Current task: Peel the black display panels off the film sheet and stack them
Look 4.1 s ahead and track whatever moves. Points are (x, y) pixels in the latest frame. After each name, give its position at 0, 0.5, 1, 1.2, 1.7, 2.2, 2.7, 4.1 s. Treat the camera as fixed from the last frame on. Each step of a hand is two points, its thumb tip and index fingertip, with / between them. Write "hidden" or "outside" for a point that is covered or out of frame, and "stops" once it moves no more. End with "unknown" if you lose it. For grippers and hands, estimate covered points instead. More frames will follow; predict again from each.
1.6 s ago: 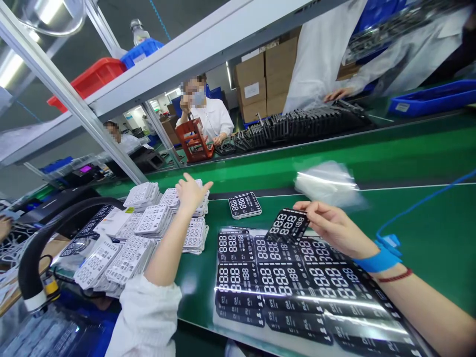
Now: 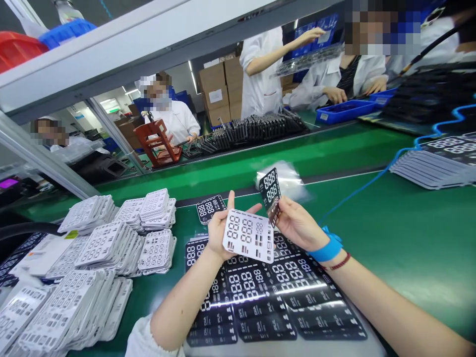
black display panel: (270, 194) (260, 201) (254, 219) (253, 219) (254, 220) (255, 224) (258, 223) (210, 209)
white plastic display plate: (249, 235) (237, 204) (248, 221) (247, 220) (251, 221) (253, 225) (257, 223) hidden
left hand: (230, 207)/(239, 195) (222, 202)/(246, 196) (232, 202)/(251, 194) (232, 203)/(248, 193) (231, 204)/(248, 193) (238, 206)/(251, 197) (268, 217)/(262, 214) (261, 239)/(251, 212)
right hand: (276, 198)/(273, 207) (276, 202)/(278, 206) (270, 215)/(280, 214) (270, 216)/(281, 215) (267, 218)/(277, 217) (264, 219)/(276, 220) (252, 247)/(263, 253) (291, 178)/(294, 182)

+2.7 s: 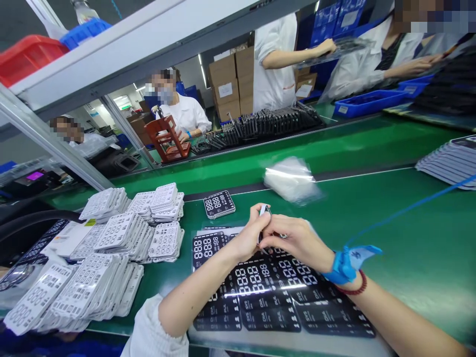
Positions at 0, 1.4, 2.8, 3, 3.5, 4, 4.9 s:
black display panel: (265, 217) (217, 203) stops
black display panel: hidden hidden (268, 225) (266, 228) (276, 207) (269, 201) (261, 215)
white plastic display plate: (164, 195) (164, 195) (164, 195) (167, 196) (196, 179) (256, 219) (255, 214)
left hand: (274, 211)/(270, 209) (267, 233)/(258, 207) (207, 195)/(188, 189) (177, 188)/(159, 189) (206, 197)/(184, 173) (259, 221)/(270, 209) (235, 196)/(261, 192)
right hand: (257, 240)/(268, 247) (301, 174)/(305, 178) (283, 212)/(288, 218) (280, 214)/(286, 220) (292, 202)/(292, 206) (280, 204)/(282, 209) (273, 213)/(288, 213)

